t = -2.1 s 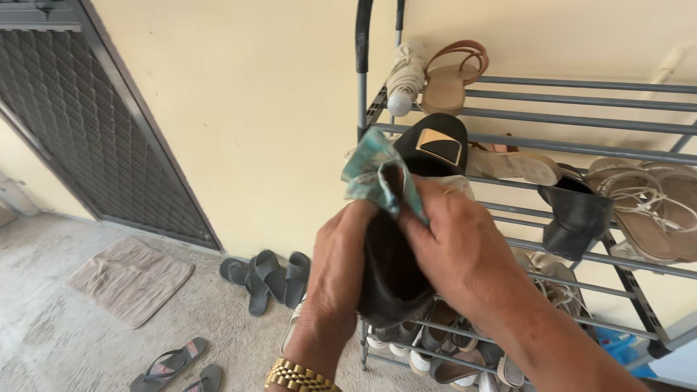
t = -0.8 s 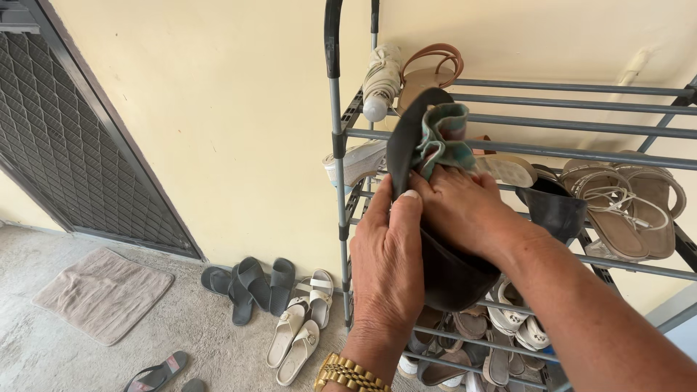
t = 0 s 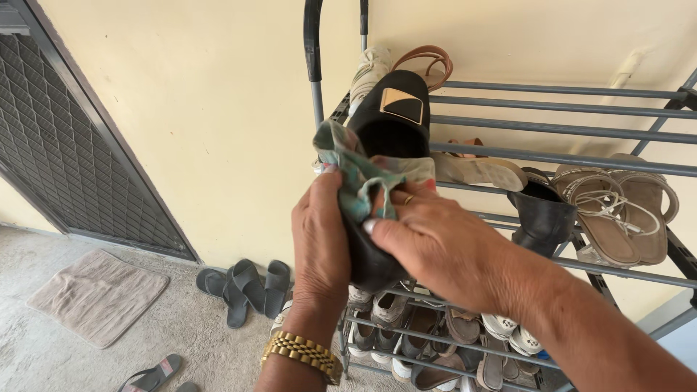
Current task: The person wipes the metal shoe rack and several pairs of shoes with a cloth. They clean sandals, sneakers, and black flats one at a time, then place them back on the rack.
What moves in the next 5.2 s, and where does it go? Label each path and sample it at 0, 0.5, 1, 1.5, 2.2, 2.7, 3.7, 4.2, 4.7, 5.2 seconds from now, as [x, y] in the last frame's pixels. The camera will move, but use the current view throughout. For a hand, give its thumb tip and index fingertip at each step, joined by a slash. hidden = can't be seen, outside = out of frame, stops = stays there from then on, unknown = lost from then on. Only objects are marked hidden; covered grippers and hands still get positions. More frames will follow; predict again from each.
colorful patterned cloth: [365, 176] [398, 223] [460, 146] [383, 155] [399, 154] [417, 211] [507, 182] [413, 239] [309, 247] [319, 231]
black heeled shoe with gold buckle: [387, 169] [390, 179] [379, 196] [390, 219] [418, 226] [403, 130] [401, 231] [363, 296] [328, 303] [353, 294]
left hand: [326, 173]/[358, 193] [334, 171]/[360, 194] [340, 179]/[366, 178] [376, 127]/[415, 119] [365, 131]/[415, 117] [382, 180]/[407, 155] [374, 276]/[369, 209] [310, 283]/[347, 272] [262, 274]/[321, 267] [289, 237]/[339, 223]
right hand: [375, 218]/[360, 237] [396, 255]/[384, 240] [510, 161]/[468, 143] [393, 191]/[375, 141] [479, 180]/[435, 137] [471, 253]/[433, 192] [524, 175]/[489, 164] [370, 250]/[385, 274] [313, 310]/[310, 274] [313, 268]/[299, 231]

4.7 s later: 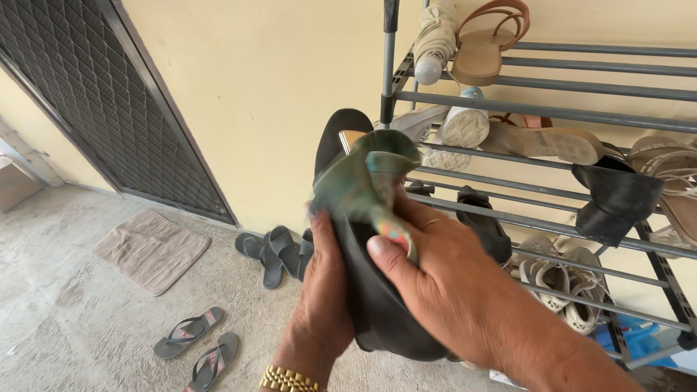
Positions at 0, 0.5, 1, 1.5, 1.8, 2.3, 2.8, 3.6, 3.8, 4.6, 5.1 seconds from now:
colorful patterned cloth: [368, 180] [377, 167] [410, 139] [378, 210] [462, 192] [484, 91] [537, 172] [624, 158] [635, 154] [593, 146] [592, 143]
black heeled shoe with gold buckle: [372, 250] [399, 241] [420, 231] [377, 163] [388, 198] [442, 230] [434, 159] [523, 103] [540, 85] [538, 52] [527, 66]
left hand: [313, 216]/[365, 219] [343, 179]/[386, 176] [374, 166]/[409, 178] [333, 145]/[399, 180] [352, 142]/[402, 167] [419, 155]/[449, 167] [383, 107]/[430, 133] [489, 45]/[538, 79] [526, 40]/[567, 71] [516, 4]/[529, 23] [507, 22]/[516, 44]
right hand: [374, 232]/[364, 210] [376, 192]/[353, 173] [403, 165]/[392, 142] [406, 221]/[393, 247] [506, 170]/[490, 158] [478, 106]/[459, 94] [488, 155]/[452, 165] [518, 144]/[576, 90] [521, 145]/[558, 120] [565, 152]/[549, 161] [583, 172]/[586, 136]

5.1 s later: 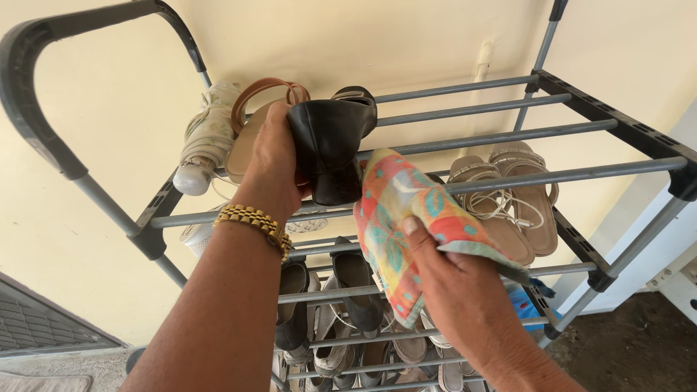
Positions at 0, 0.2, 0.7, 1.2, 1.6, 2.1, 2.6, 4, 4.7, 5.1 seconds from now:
colorful patterned cloth: [412, 223] [416, 226] [421, 221] [526, 356] [555, 384] [513, 252] [511, 251] [482, 221] [470, 239] [474, 236]
black heeled shoe with gold buckle: [444, 229] [444, 229] [444, 229] [444, 229] [444, 229] [443, 215] [453, 215] [458, 238] [451, 239] [460, 251]
tan sandal with brown straps: [378, 193] [378, 193] [378, 193] [378, 193] [378, 193] [378, 193] [378, 193] [378, 193] [378, 194] [388, 209]
left hand: [287, 105]/[313, 120] [281, 84]/[318, 115] [272, 87]/[306, 115] [305, 178]/[313, 182] [449, 273]/[443, 220] [463, 257]/[445, 230] [485, 239]/[475, 221] [477, 246]/[446, 212] [389, 205]/[390, 208] [387, 226]/[391, 222]
right hand: [413, 259]/[404, 216] [428, 237]/[419, 238] [437, 219]/[429, 260] [496, 292]/[481, 296] [602, 368]/[558, 364] [544, 243]/[507, 219] [515, 245]/[491, 199] [487, 231]/[467, 197] [462, 266]/[438, 252] [455, 239]/[448, 259]

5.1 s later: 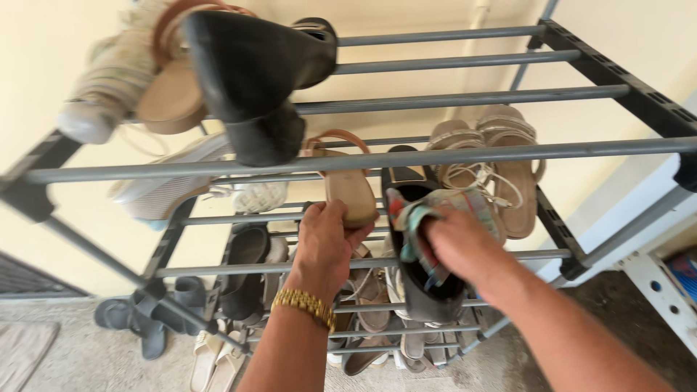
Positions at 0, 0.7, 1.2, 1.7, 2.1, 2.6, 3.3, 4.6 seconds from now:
colorful patterned cloth: [441, 223] [273, 306] [204, 338] [238, 328] [246, 380] [228, 291] [283, 245] [276, 308]
black heeled shoe with gold buckle: [423, 240] [408, 268] stops
tan sandal with brown straps: [345, 183] [252, 269] [144, 342] outside outside outside [82, 345] [117, 367]
left hand: [343, 203]/[350, 199] [219, 296]/[279, 286] [109, 339]/[209, 329] [90, 363]/[182, 364] [148, 370]/[178, 355] outside [147, 389]/[191, 333] [125, 375]/[200, 356]
right hand: [418, 225]/[408, 247] [238, 376]/[211, 294] outside/[162, 309] outside/[233, 316] outside/[256, 344] [207, 327]/[205, 242] [270, 305]/[270, 235] [264, 376]/[245, 338]

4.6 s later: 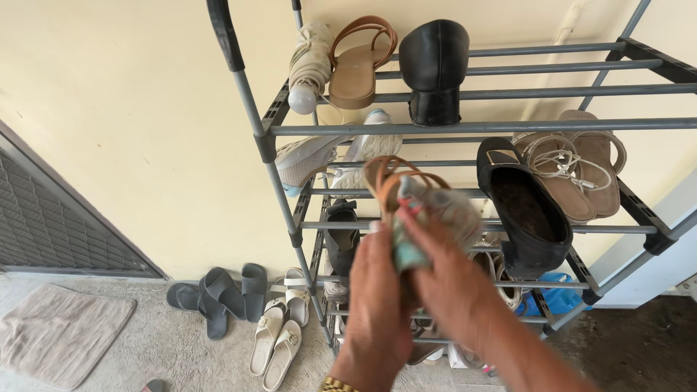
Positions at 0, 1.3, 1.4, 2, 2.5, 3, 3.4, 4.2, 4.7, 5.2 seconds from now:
colorful patterned cloth: [433, 221] [534, 194] [502, 192] [473, 172] [478, 205] [492, 187] [507, 183] [496, 188] [502, 239] [495, 238]
tan sandal with brown straps: [400, 207] [414, 234] [420, 236] [425, 238] [445, 262] [445, 249] [442, 267] [448, 242] [441, 209] [480, 184]
left hand: [377, 229]/[408, 231] [397, 254]/[403, 238] [400, 253]/[409, 234] [416, 241]/[415, 222] [432, 269]/[429, 242] [429, 254]/[426, 233] [425, 277]/[424, 253] [434, 251]/[426, 226] [416, 214]/[428, 209] [453, 200]/[462, 192]
right hand: [423, 269]/[410, 241] [557, 199]/[539, 169] [503, 213]/[482, 172] [465, 156]/[439, 159] [464, 206]/[462, 157] [495, 192]/[521, 173] [494, 183]/[500, 160] [497, 191]/[498, 161] [502, 257]/[515, 195] [497, 282]/[479, 214]

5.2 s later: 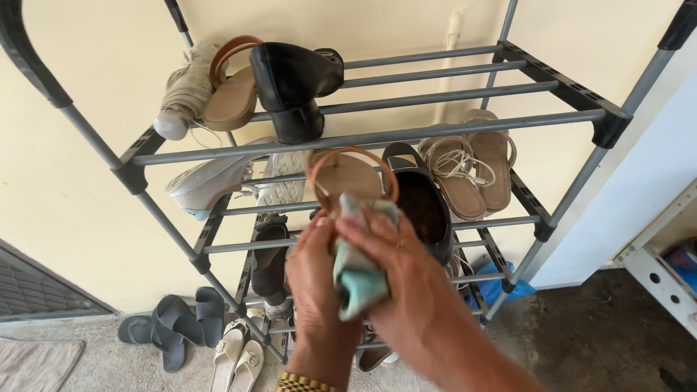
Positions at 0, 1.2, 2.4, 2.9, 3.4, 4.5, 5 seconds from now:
colorful patterned cloth: [362, 256] [354, 243] [314, 149] [340, 100] [394, 116] [368, 108] [373, 108]
black heeled shoe with gold buckle: [294, 87] [294, 87] [298, 92] [313, 75] [358, 81] [347, 71] [346, 74]
tan sandal with brown straps: [351, 201] [309, 209] [178, 238] [148, 222] [229, 101] [295, 99] [294, 102]
left hand: [321, 221]/[338, 210] [313, 216]/[322, 211] [160, 202]/[188, 197] [104, 189]/[144, 178] [188, 86]/[211, 87] [275, 88]/[278, 85] [277, 94]/[273, 95]
right hand: [363, 302]/[347, 232] [348, 256]/[349, 209] [287, 126]/[289, 43] [314, 58]/[312, 41] [368, 76]/[361, 61] [342, 69]/[347, 60] [351, 71]/[349, 61]

